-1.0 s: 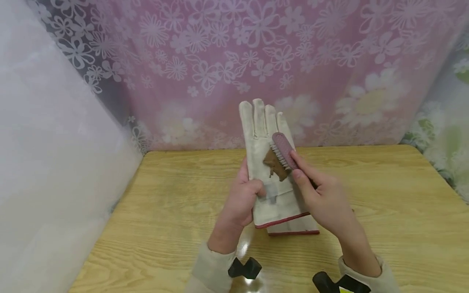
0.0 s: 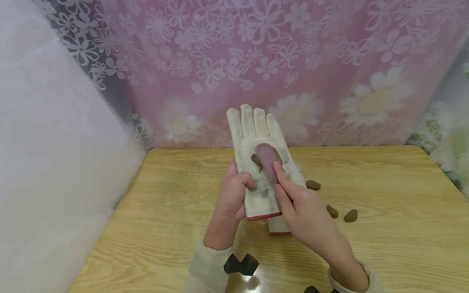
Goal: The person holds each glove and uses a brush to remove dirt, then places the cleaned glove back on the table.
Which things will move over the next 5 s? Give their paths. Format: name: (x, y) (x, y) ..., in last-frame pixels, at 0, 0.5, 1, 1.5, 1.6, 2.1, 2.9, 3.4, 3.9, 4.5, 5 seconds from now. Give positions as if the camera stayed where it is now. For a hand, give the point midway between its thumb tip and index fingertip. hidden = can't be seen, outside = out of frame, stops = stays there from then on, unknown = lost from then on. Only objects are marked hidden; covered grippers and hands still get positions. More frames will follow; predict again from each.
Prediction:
white work glove with red cuff trim and gray stains: (259, 163) (279, 172) (273, 171) (264, 166) (271, 167) (245, 156) (246, 158) (248, 163) (247, 161) (268, 167) (268, 166)
pink scrub brush: (270, 163) (278, 157) (273, 173) (306, 149) (298, 151) (259, 171) (262, 173) (277, 164) (269, 175) (268, 166) (265, 165)
brown lump of mud: (259, 160) (286, 166) (282, 163) (268, 163) (275, 166) (252, 149) (257, 150) (252, 155) (256, 153) (278, 157) (279, 157)
left hand: (259, 164) (270, 169) (267, 170) (258, 165) (263, 167) (244, 157) (242, 159) (244, 159) (242, 160) (260, 164) (259, 162)
right hand: (279, 174) (288, 170) (284, 187) (311, 167) (306, 164) (272, 179) (277, 184) (292, 177) (285, 188) (284, 180) (280, 180)

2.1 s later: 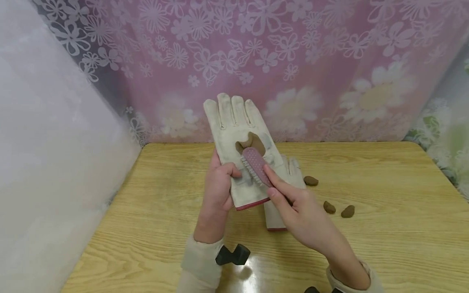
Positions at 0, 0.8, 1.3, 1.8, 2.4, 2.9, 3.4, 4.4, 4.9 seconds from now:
white work glove with red cuff trim and gray stains: (244, 152) (245, 154) (247, 159) (246, 157) (267, 163) (267, 162) (252, 158) (265, 160) (249, 157)
pink scrub brush: (259, 167) (261, 169) (277, 160) (268, 171) (268, 162) (265, 161) (282, 164) (267, 154) (275, 152)
brown lump of mud: (251, 144) (256, 146) (251, 151) (255, 148) (278, 153) (279, 153) (258, 149) (278, 149) (254, 150)
left hand: (243, 153) (241, 154) (243, 155) (241, 156) (259, 160) (258, 158) (244, 153) (259, 157) (242, 151)
right hand: (272, 176) (277, 181) (292, 173) (285, 185) (284, 177) (280, 177) (298, 179) (278, 172) (288, 168)

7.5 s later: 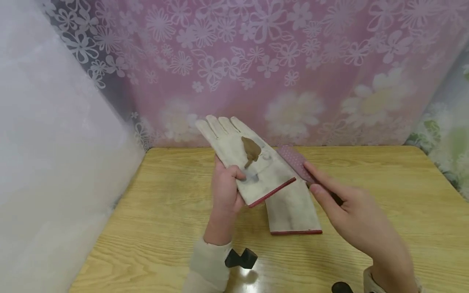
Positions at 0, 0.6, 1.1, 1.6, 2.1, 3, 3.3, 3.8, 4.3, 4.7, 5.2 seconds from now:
white work glove with red cuff trim and gray stains: (248, 161) (231, 149) (253, 157) (254, 156) (271, 164) (259, 156) (256, 155) (250, 154) (261, 158) (262, 159) (281, 165)
pink scrub brush: (298, 164) (265, 161) (295, 147) (268, 160) (297, 145) (287, 170) (278, 179) (269, 165) (280, 152) (280, 154) (312, 142)
brown lump of mud: (251, 151) (247, 145) (258, 147) (257, 141) (284, 150) (268, 145) (263, 146) (256, 140) (264, 150) (271, 158) (290, 163)
left hand: (240, 155) (243, 161) (254, 159) (258, 160) (270, 164) (253, 158) (247, 156) (245, 156) (263, 163) (255, 160) (264, 163)
right hand: (305, 179) (277, 171) (303, 160) (283, 173) (307, 157) (299, 186) (294, 193) (283, 179) (292, 166) (292, 167) (326, 157)

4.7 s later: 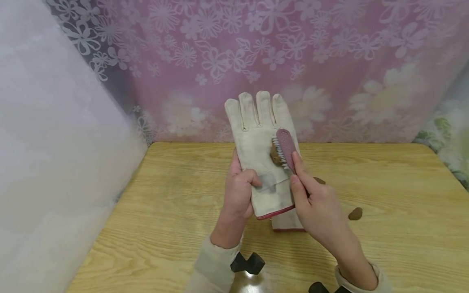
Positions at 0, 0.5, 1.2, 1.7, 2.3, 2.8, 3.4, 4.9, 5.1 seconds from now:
white work glove with red cuff trim and gray stains: (267, 155) (286, 162) (283, 158) (292, 166) (263, 156) (263, 152) (257, 153) (286, 162) (284, 159)
pink scrub brush: (287, 151) (321, 138) (307, 142) (318, 134) (292, 153) (298, 150) (319, 146) (310, 141) (310, 154)
brown lump of mud: (276, 155) (297, 160) (298, 151) (309, 154) (273, 135) (278, 136) (269, 131) (301, 149) (296, 151)
left hand: (260, 156) (269, 160) (278, 165) (283, 168) (256, 155) (256, 161) (250, 157) (278, 164) (283, 160)
right hand: (299, 164) (335, 154) (316, 161) (333, 145) (309, 166) (313, 164) (334, 162) (315, 155) (321, 162)

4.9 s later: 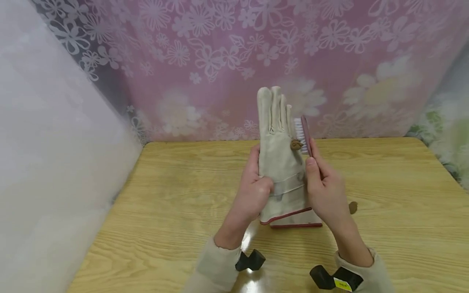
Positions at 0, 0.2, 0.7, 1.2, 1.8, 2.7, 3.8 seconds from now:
white work glove with red cuff trim and gray stains: (281, 159) (279, 156) (316, 191) (328, 201) (313, 194) (241, 186) (243, 195)
pink scrub brush: (304, 137) (304, 150) (334, 167) (343, 173) (349, 175) (351, 165) (361, 172)
brown lump of mud: (296, 145) (291, 147) (327, 172) (338, 183) (328, 177) stops
left hand: (274, 161) (278, 156) (312, 180) (325, 193) (307, 183) (238, 179) (224, 199)
right hand: (310, 151) (316, 158) (340, 171) (350, 177) (357, 177) (359, 166) (370, 188)

